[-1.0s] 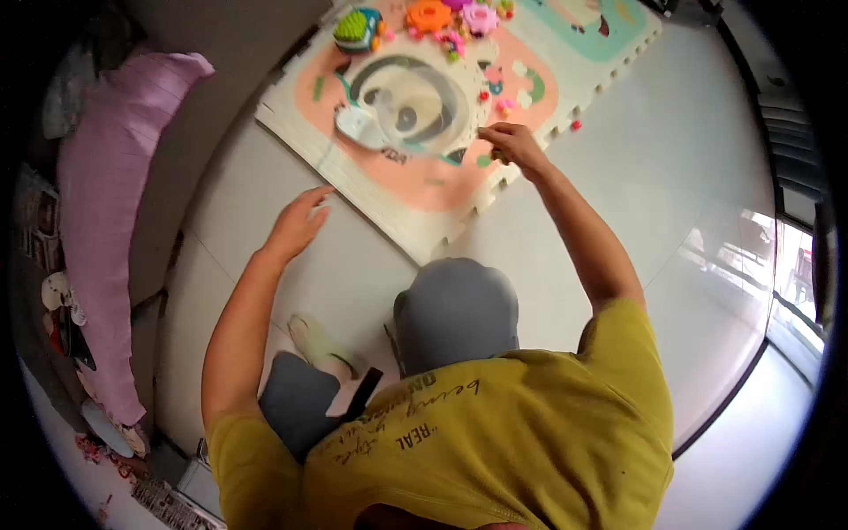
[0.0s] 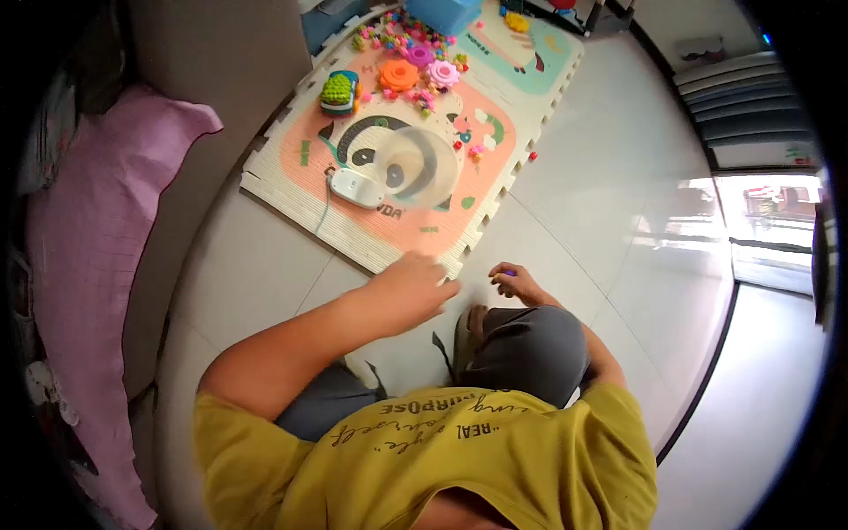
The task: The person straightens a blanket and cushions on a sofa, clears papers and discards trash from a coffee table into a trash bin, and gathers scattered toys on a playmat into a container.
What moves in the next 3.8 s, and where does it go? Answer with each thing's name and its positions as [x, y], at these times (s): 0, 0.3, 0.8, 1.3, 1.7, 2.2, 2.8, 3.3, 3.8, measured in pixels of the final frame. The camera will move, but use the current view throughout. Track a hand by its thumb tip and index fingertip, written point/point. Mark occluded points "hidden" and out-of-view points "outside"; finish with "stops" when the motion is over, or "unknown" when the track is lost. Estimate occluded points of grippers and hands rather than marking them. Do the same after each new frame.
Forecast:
blue plastic bin: [441, 12] [441, 12] [441, 12] [441, 12] [441, 12] [441, 12] [441, 12] [439, 10] [420, 29]
small purple toy bead: [510, 273] [522, 257] [553, 173] [543, 154] [545, 173] [546, 138] [528, 64] [515, 27] [516, 35]
left hand: [435, 308]/[455, 286] [433, 302]/[449, 283] [434, 259]/[438, 238] [523, 203]/[524, 182] [548, 227]/[553, 210] [526, 189]/[528, 174] [495, 100]/[480, 89] outside/[414, 4] [403, 19]/[404, 23]
right hand: [496, 278]/[494, 277] [501, 262]/[502, 269] [543, 171]/[551, 164] [537, 153]/[537, 153] [536, 177]/[535, 177] [537, 146]/[538, 150] [493, 26]/outside [510, 25]/[509, 10] [510, 32]/[509, 25]

